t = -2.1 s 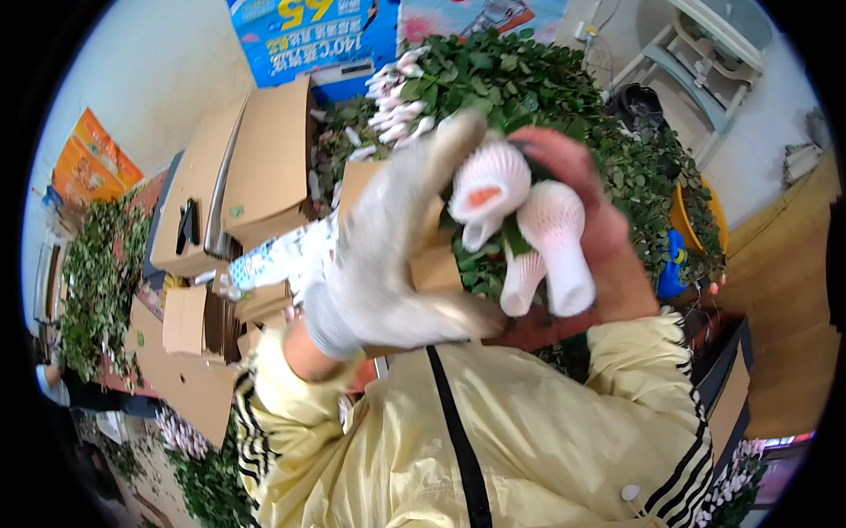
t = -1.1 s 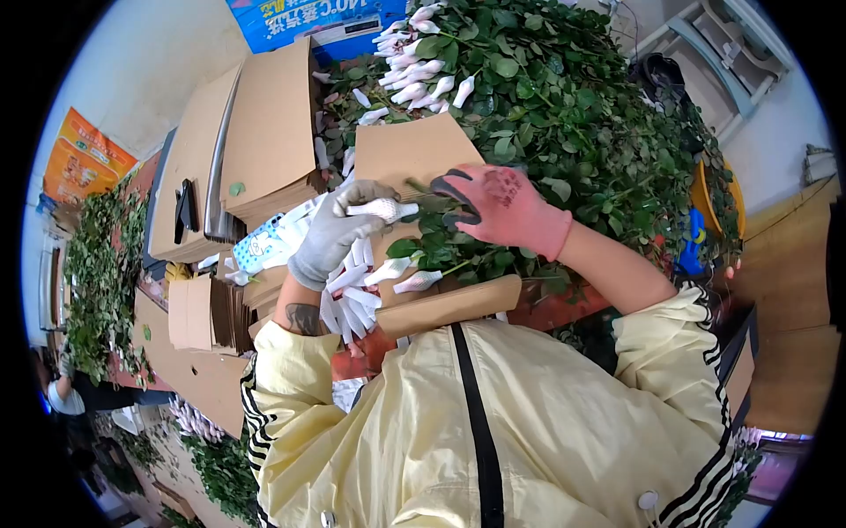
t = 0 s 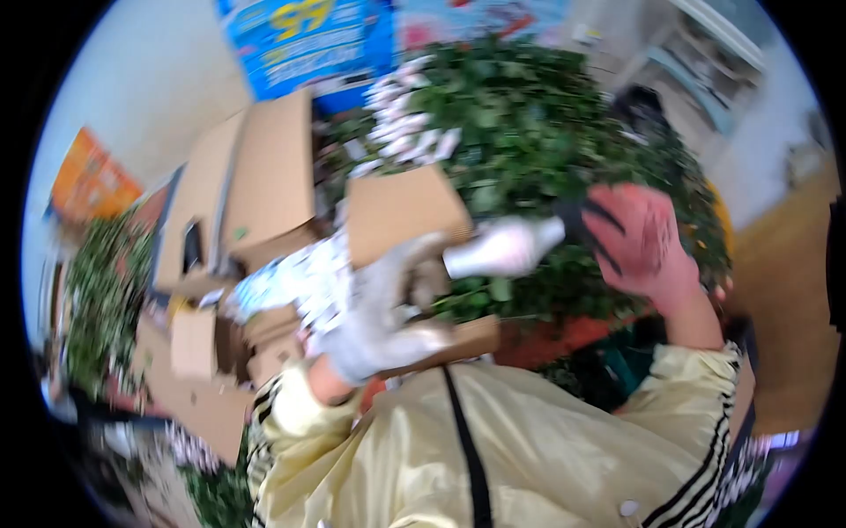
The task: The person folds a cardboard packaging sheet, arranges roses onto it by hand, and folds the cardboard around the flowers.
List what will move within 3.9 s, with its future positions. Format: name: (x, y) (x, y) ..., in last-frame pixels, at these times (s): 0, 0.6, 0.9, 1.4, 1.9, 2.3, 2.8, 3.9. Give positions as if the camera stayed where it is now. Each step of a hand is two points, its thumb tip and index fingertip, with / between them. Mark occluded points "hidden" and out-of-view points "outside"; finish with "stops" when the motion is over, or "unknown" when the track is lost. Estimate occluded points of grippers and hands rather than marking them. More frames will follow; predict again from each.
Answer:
pink rose with leafy stem: (562, 231) (515, 242) (517, 271) (557, 322) (762, 356) (656, 381) hidden hidden
white mesh bud sleeve: (500, 249) (294, 291) hidden hidden hidden hidden hidden hidden
left hand: (455, 320)/(445, 255) (292, 322)/(284, 306) (423, 351)/(395, 263) (529, 366)/(546, 314) (465, 344)/(463, 305) (477, 335)/(478, 303) (442, 313)/(444, 292) (369, 317)/(376, 294)
right hand: (610, 248)/(591, 209) (569, 261)/(541, 235) (552, 282)/(537, 252) (563, 313)/(556, 281) (755, 357)/(775, 351) (673, 389)/(684, 384) (608, 356)/(605, 353) (540, 200)/(517, 174)

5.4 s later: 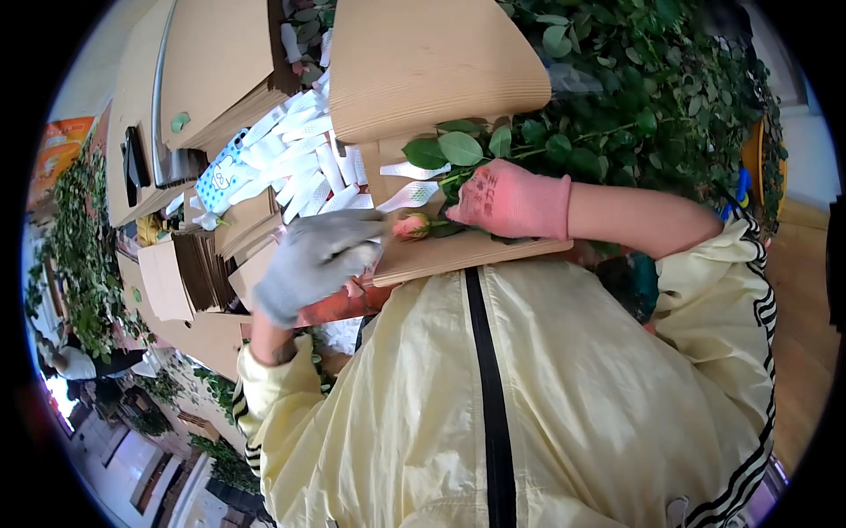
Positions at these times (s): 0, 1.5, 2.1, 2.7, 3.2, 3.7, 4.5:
pink rose with leafy stem: (469, 154) (469, 154) (469, 154) (462, 168) (449, 173) (441, 179) (465, 168)
pink rose with leafy stem: (460, 177) (442, 202) (436, 199) (447, 192) stops
white mesh bud sleeve: (415, 169) (415, 169) (415, 169) (418, 170) (401, 181) (405, 187) hidden
white mesh bud sleeve: (410, 195) (395, 213) hidden hidden hidden hidden hidden
left hand: (367, 246)/(370, 219) (356, 233)/(369, 213) (419, 254)/(419, 239) (417, 246)/(417, 220) (415, 244)/(417, 221) (379, 205)/(377, 189) (417, 235)/(417, 191)
right hand: (475, 213)/(470, 210) (452, 200)/(429, 185) (461, 205)/(426, 183) (456, 182)/(445, 149) (444, 188)/(436, 168) (447, 184)/(439, 173) (562, 167)/(554, 128)

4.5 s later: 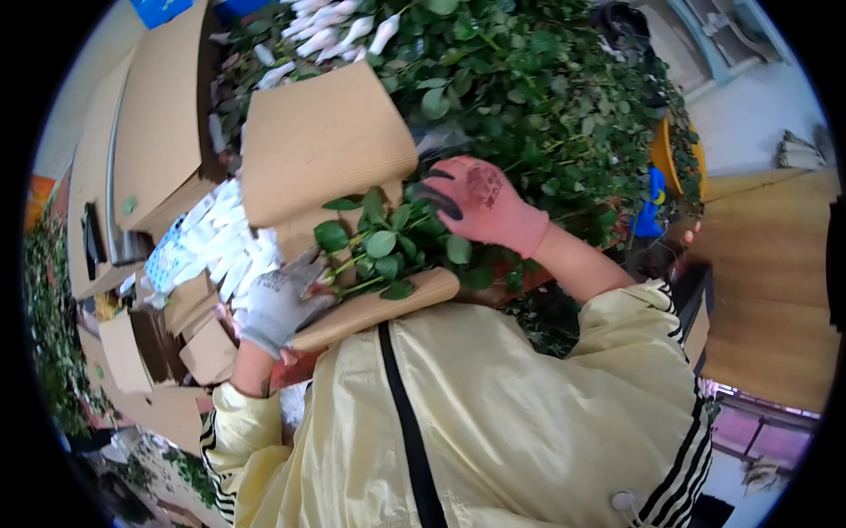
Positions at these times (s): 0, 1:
right hand: (441, 218)/(427, 185) (498, 192)/(480, 170)

